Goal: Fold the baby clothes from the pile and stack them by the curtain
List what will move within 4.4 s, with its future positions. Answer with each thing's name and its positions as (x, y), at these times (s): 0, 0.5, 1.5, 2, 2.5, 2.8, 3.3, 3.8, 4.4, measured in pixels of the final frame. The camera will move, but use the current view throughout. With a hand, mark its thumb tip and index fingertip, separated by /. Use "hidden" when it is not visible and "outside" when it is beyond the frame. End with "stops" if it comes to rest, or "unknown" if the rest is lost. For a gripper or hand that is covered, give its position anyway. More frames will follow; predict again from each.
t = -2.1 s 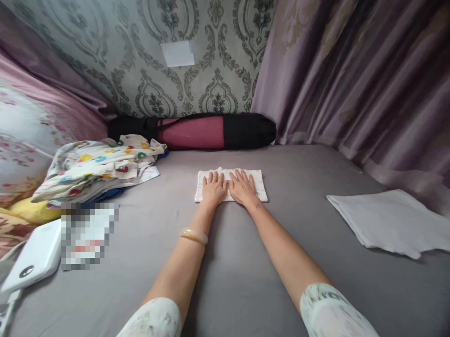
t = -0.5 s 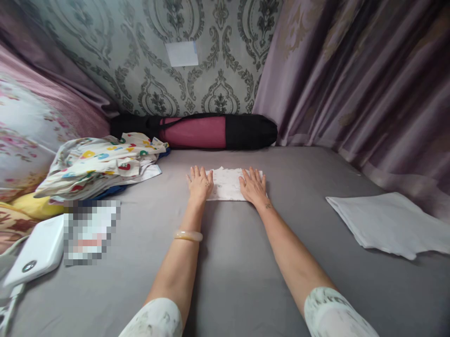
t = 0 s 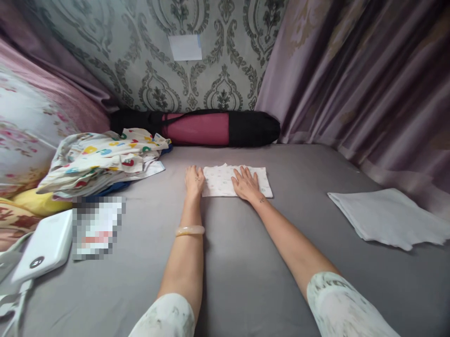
pale pink patterned baby garment: (236, 182) (236, 182) (236, 182) (236, 182) (236, 182) (236, 182) (236, 182) (236, 181) (242, 173)
left hand: (200, 169)/(200, 166) (189, 170)/(188, 169) (187, 172)/(186, 171) (202, 164)/(204, 163) (227, 177)/(226, 171) (228, 177)/(225, 170) (216, 170)/(217, 168) (214, 171)/(213, 169) (214, 157)/(214, 158)
right hand: (233, 177)/(235, 169) (223, 179)/(223, 170) (200, 179)/(202, 170) (216, 175)/(218, 166) (231, 178)/(231, 170) (244, 173)/(245, 166) (257, 171)/(252, 171) (254, 172)/(252, 169) (267, 164)/(263, 161)

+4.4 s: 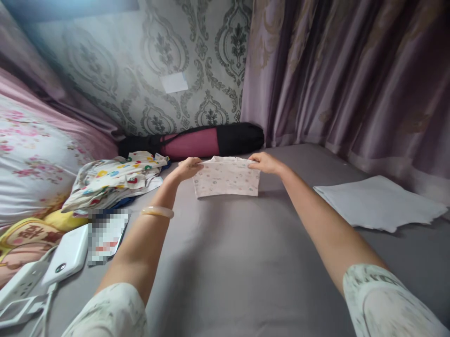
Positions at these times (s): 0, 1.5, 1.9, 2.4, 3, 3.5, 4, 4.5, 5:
pale pink patterned baby garment: (227, 177) (230, 204) stops
left hand: (202, 166)/(203, 167) (228, 200)/(226, 191) (228, 200)/(225, 191) (220, 197)/(215, 190) (211, 197)/(203, 191) (218, 196)/(212, 187) (220, 199)/(214, 190) (224, 202)/(220, 193) (229, 204)/(226, 196)
right hand: (249, 166)/(246, 165) (230, 202)/(228, 191) (230, 202)/(227, 192) (236, 198)/(237, 189) (245, 195)/(252, 186) (241, 193)/(244, 184) (240, 195)/(242, 186) (236, 199)/(237, 190) (232, 202)/(232, 192)

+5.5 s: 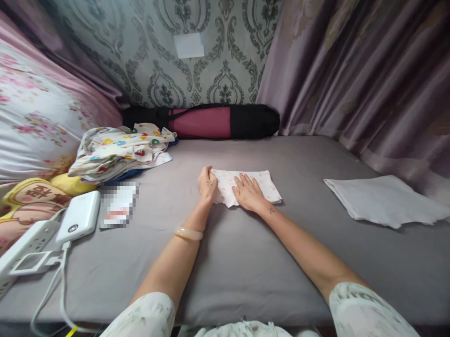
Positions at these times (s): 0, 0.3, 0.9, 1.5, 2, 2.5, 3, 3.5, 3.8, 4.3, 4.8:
left hand: (209, 173)/(213, 167) (199, 174)/(201, 166) (198, 171)/(198, 167) (196, 172)/(196, 168) (191, 169)/(194, 167) (194, 169)/(197, 167) (197, 169)/(199, 167) (197, 169)/(200, 167) (198, 168)/(200, 167) (199, 169)/(202, 167) (244, 190)/(242, 179)
right hand: (234, 187)/(236, 177) (225, 185)/(229, 175) (216, 184)/(220, 174) (209, 181)/(213, 172) (200, 181)/(204, 174) (217, 180)/(222, 172) (228, 182)/(233, 173) (241, 183)/(244, 175) (248, 183)/(252, 174) (257, 181)/(263, 173) (248, 191)/(247, 180)

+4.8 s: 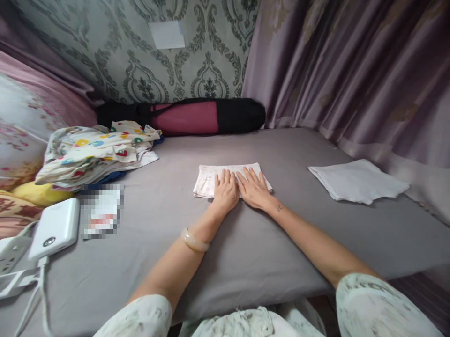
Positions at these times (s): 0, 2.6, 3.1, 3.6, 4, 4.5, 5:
pale pink patterned baby garment: (232, 182) (293, 172) (384, 168) (376, 175) (367, 175) (360, 178) (362, 177)
left hand: (237, 184)/(233, 172) (266, 161)/(261, 164) (337, 167)/(335, 172) (348, 176)/(351, 180) (336, 176)/(338, 180) (330, 179)/(330, 183) (331, 179)/(333, 183)
right hand: (240, 184)/(238, 173) (313, 168)/(310, 169) unknown

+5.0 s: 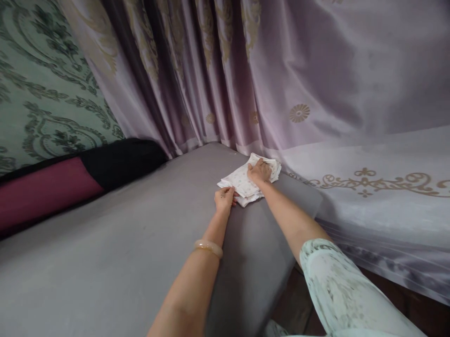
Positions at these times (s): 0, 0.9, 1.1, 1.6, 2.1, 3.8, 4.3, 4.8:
pale pink patterned baby garment: (247, 178) (181, 222) stops
left hand: (233, 187)/(236, 190) (234, 188)/(236, 190) (234, 188)/(236, 191) (221, 191)/(226, 191) (193, 212)/(195, 215) unknown
right hand: (251, 164)/(263, 159) (248, 163)/(250, 162) (246, 163)/(249, 160) (228, 183)/(226, 179) (226, 191)/(224, 181) (127, 250)/(132, 236) stops

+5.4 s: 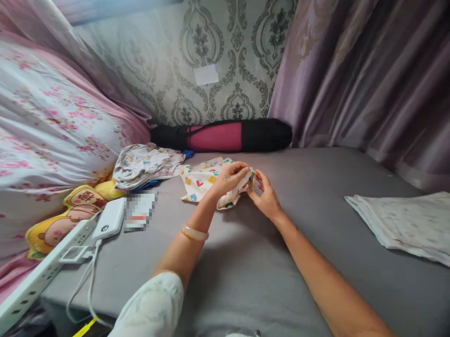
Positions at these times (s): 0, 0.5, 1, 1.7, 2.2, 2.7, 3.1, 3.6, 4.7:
cream baby shirt with colorful letters: (214, 182) (241, 184) (267, 172) (269, 167) (256, 190) (252, 202) stops
left hand: (251, 167)/(250, 172) (259, 193)/(249, 195) (274, 207)/(264, 180) (254, 176)/(252, 176) (222, 172)/(222, 174) (231, 192)/(235, 190) (239, 196)/(247, 197) unknown
right hand: (248, 187)/(254, 171) (289, 171)/(283, 171) unknown

